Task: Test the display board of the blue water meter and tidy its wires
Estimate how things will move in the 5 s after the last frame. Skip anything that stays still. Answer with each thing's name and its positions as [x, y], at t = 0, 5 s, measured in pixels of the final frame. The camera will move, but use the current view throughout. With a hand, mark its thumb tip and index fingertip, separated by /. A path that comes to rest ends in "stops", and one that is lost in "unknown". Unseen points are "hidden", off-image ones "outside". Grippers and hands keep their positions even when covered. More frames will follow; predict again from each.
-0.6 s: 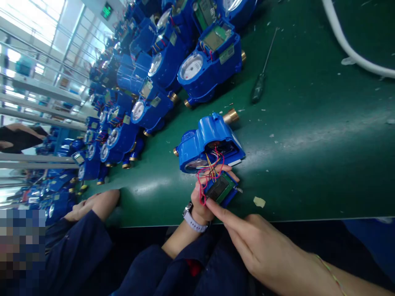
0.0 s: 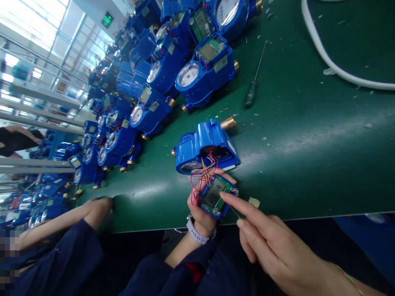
right hand: [239, 221]/[219, 193] [231, 227]/[206, 202]

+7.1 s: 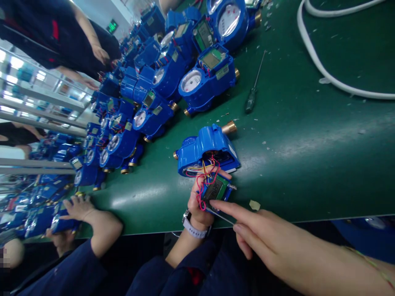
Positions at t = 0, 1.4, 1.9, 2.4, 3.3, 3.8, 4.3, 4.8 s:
green LCD display board in blue holder with wires: [217, 192] hidden [221, 188] [232, 186] [231, 185] [233, 184] [231, 185] [229, 186]
screwdriver with dark green handle: [232, 223] hidden [233, 222] hidden hidden [244, 221] [258, 220] hidden
right hand: [233, 229]/[211, 207] [231, 228]/[206, 202] [230, 221]/[208, 198] [265, 221]/[221, 203] unknown

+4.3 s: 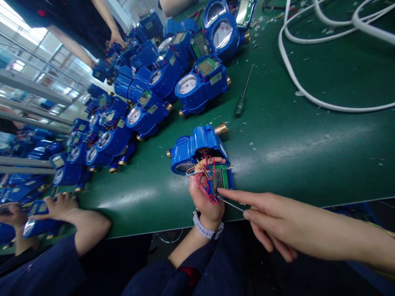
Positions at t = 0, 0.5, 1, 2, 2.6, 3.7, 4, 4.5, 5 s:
green LCD display board in blue holder with wires: [221, 179] [220, 180] [222, 178] [214, 188] [201, 196] [206, 195] [204, 196] [208, 199] [208, 201]
screwdriver with dark green handle: [244, 211] hidden hidden [252, 206] [210, 200] [208, 200] [203, 206] [218, 194] [219, 197]
left hand: [191, 173]/[212, 163] [190, 175]/[211, 164] [191, 174]/[212, 161] [183, 174]/[216, 162] [183, 167]/[214, 166] [191, 169]/[217, 169] [195, 171]/[214, 174] [198, 191]/[216, 167] [205, 191]/[215, 170]

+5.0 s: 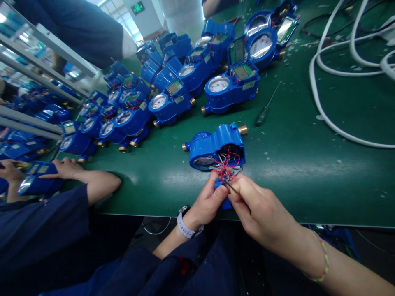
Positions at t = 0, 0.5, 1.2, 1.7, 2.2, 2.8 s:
green LCD display board in blue holder with wires: [224, 194] [224, 194] [220, 192] [204, 187] [201, 183] [200, 182]
screwdriver with dark green handle: [237, 192] [227, 192] [236, 210] [301, 222] [280, 216] [253, 193]
left hand: [224, 185]/[231, 169] [221, 181]/[239, 181] [209, 172]/[223, 168] [189, 179]/[218, 171] [192, 188]/[197, 172] [184, 176]/[200, 169]
right hand: [233, 193]/[232, 203] [229, 195]/[231, 199] [232, 204]/[242, 214] [278, 192]/[264, 185] [276, 211]/[263, 194] [250, 189]/[243, 180]

